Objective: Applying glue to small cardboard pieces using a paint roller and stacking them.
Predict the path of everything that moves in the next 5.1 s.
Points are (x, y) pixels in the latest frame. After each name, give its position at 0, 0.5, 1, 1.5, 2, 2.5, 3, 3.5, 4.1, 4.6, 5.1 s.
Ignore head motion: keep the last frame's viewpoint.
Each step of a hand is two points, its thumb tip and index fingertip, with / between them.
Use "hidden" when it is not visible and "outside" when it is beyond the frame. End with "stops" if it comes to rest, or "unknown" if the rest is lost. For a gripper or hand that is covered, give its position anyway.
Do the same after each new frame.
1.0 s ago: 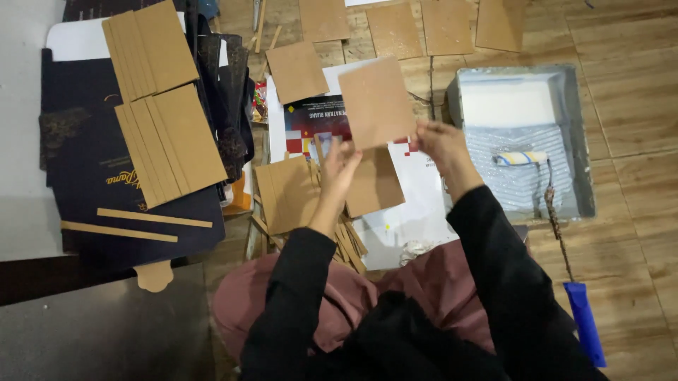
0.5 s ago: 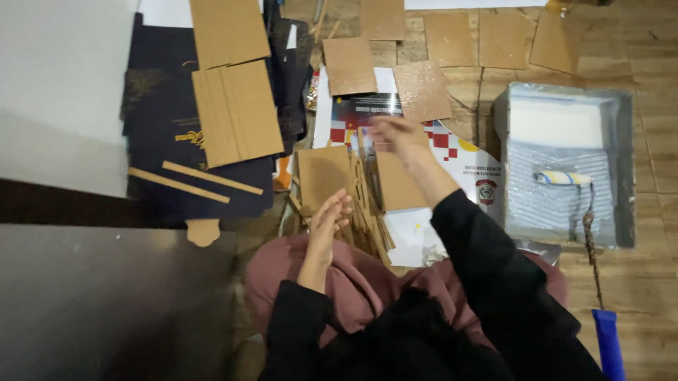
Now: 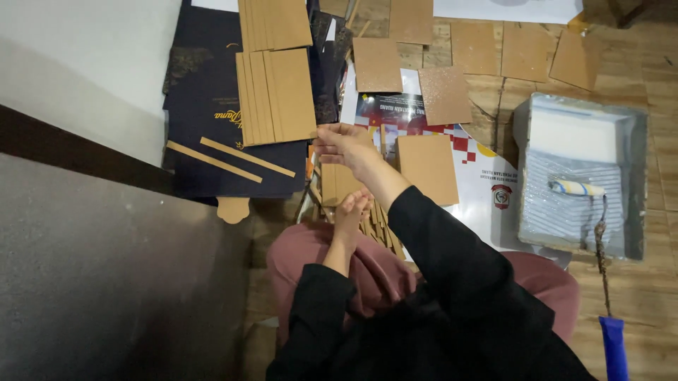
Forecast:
scored brown cardboard piece: (276, 96) (315, 109) (434, 166) (430, 171) stops
paint roller with blue handle: (600, 243) (600, 243) (600, 243) (600, 243) (600, 243) (596, 247) (598, 253) (610, 246) (585, 244) (587, 273) (622, 263)
left hand: (364, 197)/(366, 192) (368, 198)/(370, 192) (373, 205)/(373, 196) (393, 213)/(390, 196) (393, 210)/(395, 197) (393, 211)/(394, 214) (391, 214)/(394, 217) (397, 214)/(394, 220) (397, 214)/(396, 218) (398, 215)/(397, 220) (391, 215)/(395, 216)
right hand: (318, 130)/(319, 130) (359, 148)/(360, 139) (466, 199)/(465, 194) (464, 198)/(462, 194) (580, 234)/(580, 228) (605, 312)/(625, 308) (604, 309)/(605, 320) (623, 310)/(619, 275) (615, 307)/(601, 269) (626, 344)/(610, 300) (649, 324)/(638, 290)

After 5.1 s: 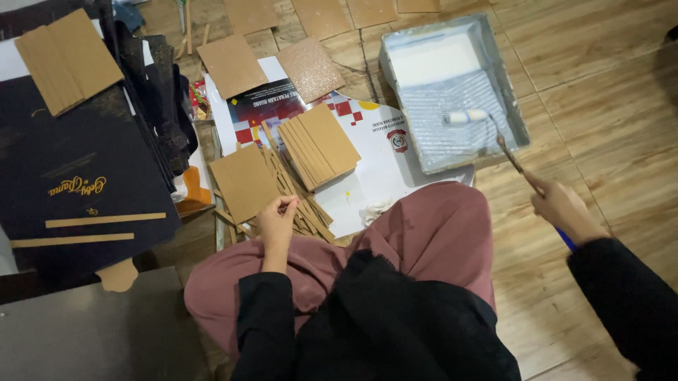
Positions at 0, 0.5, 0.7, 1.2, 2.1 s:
paint roller with blue handle: (509, 155) (510, 161) (519, 182) (499, 126) (457, 116)
right hand: (539, 198)/(526, 173) (542, 212)/(526, 179) (542, 226)/(539, 203) (520, 162)/(509, 139) (482, 152)/(471, 130)

